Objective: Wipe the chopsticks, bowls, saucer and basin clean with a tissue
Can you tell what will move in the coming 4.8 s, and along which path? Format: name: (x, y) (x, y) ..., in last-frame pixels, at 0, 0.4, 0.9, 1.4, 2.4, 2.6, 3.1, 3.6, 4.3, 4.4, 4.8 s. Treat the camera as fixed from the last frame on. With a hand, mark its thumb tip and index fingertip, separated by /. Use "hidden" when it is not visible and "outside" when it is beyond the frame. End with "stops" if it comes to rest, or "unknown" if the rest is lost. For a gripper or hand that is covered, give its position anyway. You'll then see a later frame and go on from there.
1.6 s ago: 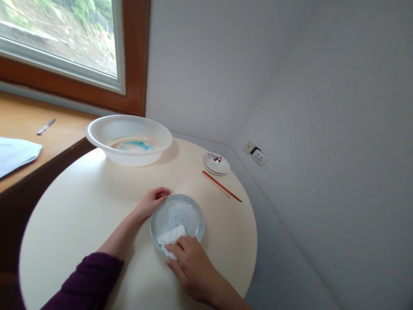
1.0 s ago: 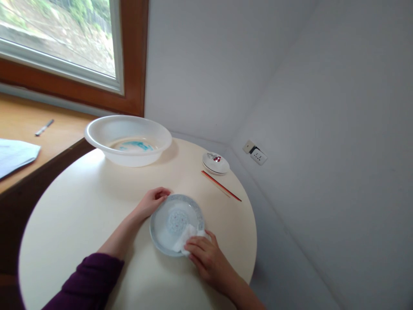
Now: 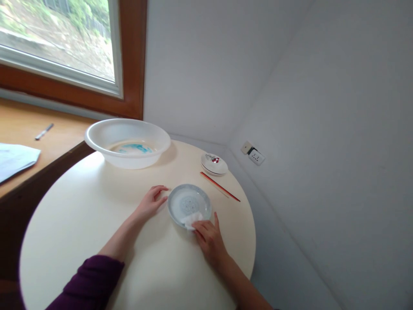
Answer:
white tissue: (192, 220) (173, 212) (190, 215) (171, 216) (176, 214) (185, 211) (190, 196) (203, 196) (216, 190) (213, 191) (210, 191)
blue-grey plate: (190, 206) (185, 203) (185, 202) (180, 202) (178, 200) (179, 201) (179, 205) (181, 205) (179, 197) (180, 196) (184, 200)
left hand: (168, 196)/(169, 190) (168, 199)/(171, 194) (170, 198)/(171, 193) (160, 203)/(170, 192) (157, 201)/(165, 189) (158, 201)/(166, 192) (159, 202)/(166, 198) (170, 204)/(170, 202) (177, 212)/(181, 207) (177, 208)/(178, 206) (174, 207)/(170, 213)
right hand: (195, 229)/(190, 227) (172, 221)/(167, 216) (194, 221)/(191, 221) (171, 225)/(169, 223) (181, 222)/(175, 221) (198, 217)/(188, 216) (197, 202)/(189, 195) (206, 201)/(200, 196) (218, 193)/(216, 193) (213, 197)/(212, 191) (175, 215)/(171, 187)

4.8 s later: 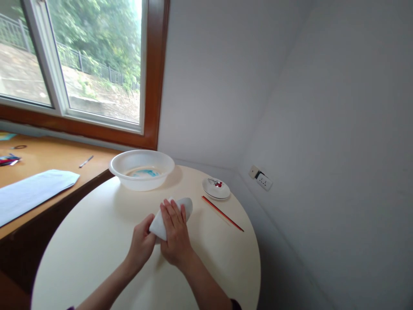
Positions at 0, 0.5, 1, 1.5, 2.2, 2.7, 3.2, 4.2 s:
white tissue: (201, 213) (195, 212) (185, 211) (138, 263) (121, 251) (165, 263) (150, 228) (170, 252)
blue-grey plate: (171, 219) (164, 218) (160, 238) (162, 235) (165, 236) (152, 232) (157, 247) (132, 220)
left hand: (161, 225)/(157, 230) (140, 211)/(144, 219) (146, 221)/(158, 216) (147, 224)/(161, 220) (134, 219)/(145, 221) (131, 220)/(143, 212) (139, 227)/(152, 217) (127, 218)/(134, 209)
right hand: (162, 233)/(160, 204) (191, 211)/(196, 196) (182, 212)/(183, 200) (138, 274)/(134, 239) (124, 255)/(127, 227) (163, 262)/(163, 234) (146, 236)/(149, 212) (174, 259)/(172, 236)

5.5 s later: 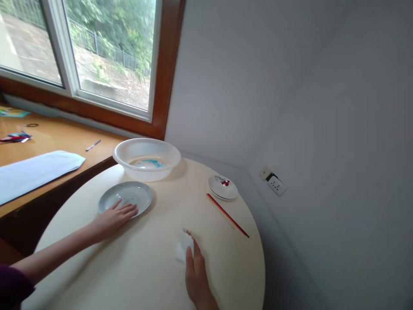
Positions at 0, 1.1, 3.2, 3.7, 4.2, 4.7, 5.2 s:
white tissue: (183, 247) (217, 191) (154, 228) (150, 243) (177, 245) (171, 251) (176, 254)
white bowl with red flower pattern: (223, 186) (222, 185) (162, 222) (159, 221) (163, 219) (167, 218) (171, 229)
left hand: (122, 218)/(139, 213) (152, 228)/(156, 230) (154, 216)/(163, 228) (148, 212)/(163, 212) unknown
right hand: (188, 248)/(186, 234) (214, 193)/(216, 197) (155, 244)/(141, 236) (157, 252)/(146, 250) (179, 250)/(168, 241) (168, 252)/(162, 239) (173, 261)/(167, 249)

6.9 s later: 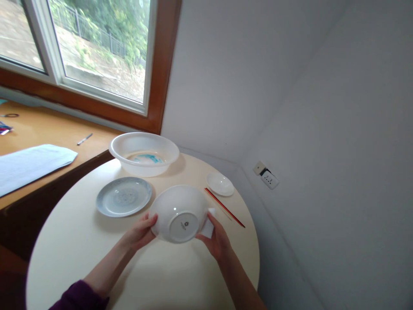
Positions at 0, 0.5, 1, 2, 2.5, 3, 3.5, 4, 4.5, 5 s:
white tissue: (208, 224) (190, 189) (161, 202) (185, 210) (194, 203) (178, 240) (182, 246) stops
white bowl with red flower pattern: (179, 214) (174, 213) (180, 211) (175, 215) (176, 220) (165, 199) (138, 191) (121, 189) (125, 190) (126, 190)
left hand: (157, 216)/(166, 208) (161, 210)/(168, 208) (149, 202)/(157, 200) (157, 204)/(170, 200) (160, 206)/(169, 200) (143, 193)/(150, 185) (118, 188)/(122, 194) (125, 209)/(117, 213) (125, 206)/(119, 213) (124, 206)/(119, 213)
right hand: (208, 212)/(200, 212) (189, 194)/(187, 183) (148, 225)/(148, 206) (171, 230)/(165, 209) (194, 215)/(193, 196) (179, 247)/(178, 228) (191, 244)/(180, 249) (192, 245)/(182, 236) stops

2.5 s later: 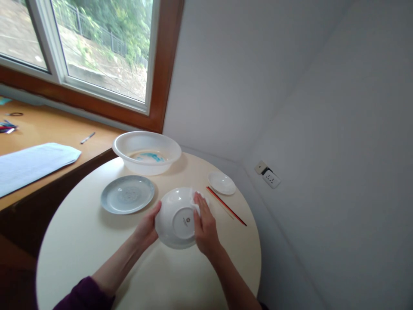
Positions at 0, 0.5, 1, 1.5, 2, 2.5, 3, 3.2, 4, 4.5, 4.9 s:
white tissue: (197, 201) (181, 237) (185, 243) stops
blue-grey plate: (128, 195) (128, 195) (128, 195) (128, 195) (128, 195) (128, 195) (128, 195) (128, 195) (136, 212) (164, 215) (181, 217)
white bowl with red flower pattern: (179, 218) (167, 198) (142, 189) (125, 187) (129, 188) (129, 189) (129, 189) (129, 190) (127, 188) (142, 197) (172, 197)
left hand: (163, 204)/(172, 198) (146, 191)/(153, 184) (123, 186)/(128, 192) (129, 206)/(121, 210) (129, 204)/(123, 211) (127, 203)/(123, 211) (126, 209)/(132, 206) (125, 212)/(135, 199) (112, 191)/(104, 184) (126, 204)/(123, 189) (155, 198)/(152, 188)
right hand: (197, 213)/(196, 194) (183, 244)/(181, 225) (193, 241)/(182, 246) (195, 242)/(185, 233) (193, 242)/(185, 232) (192, 242)/(183, 233) (191, 242)/(182, 237) (192, 242)/(180, 242) (192, 242)/(179, 239) (192, 243)/(180, 240) (194, 243)/(185, 232)

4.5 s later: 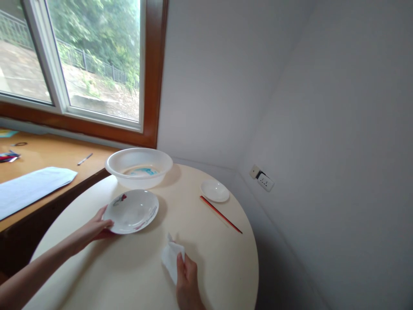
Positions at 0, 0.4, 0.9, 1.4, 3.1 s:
blue-grey plate: (148, 226) (168, 228) (171, 226) (168, 221) (168, 221)
white bowl with red flower pattern: (131, 211) (161, 208) (165, 207) (166, 202) (163, 202)
left hand: (115, 220)/(114, 205) (145, 212)/(144, 201) (150, 208)/(151, 205) (153, 205)/(152, 204) (135, 204)/(138, 204)
right hand: (179, 254)/(168, 253) (181, 254)/(174, 244) (181, 253)/(173, 243) (189, 249)/(178, 247) (218, 195)/(217, 200)

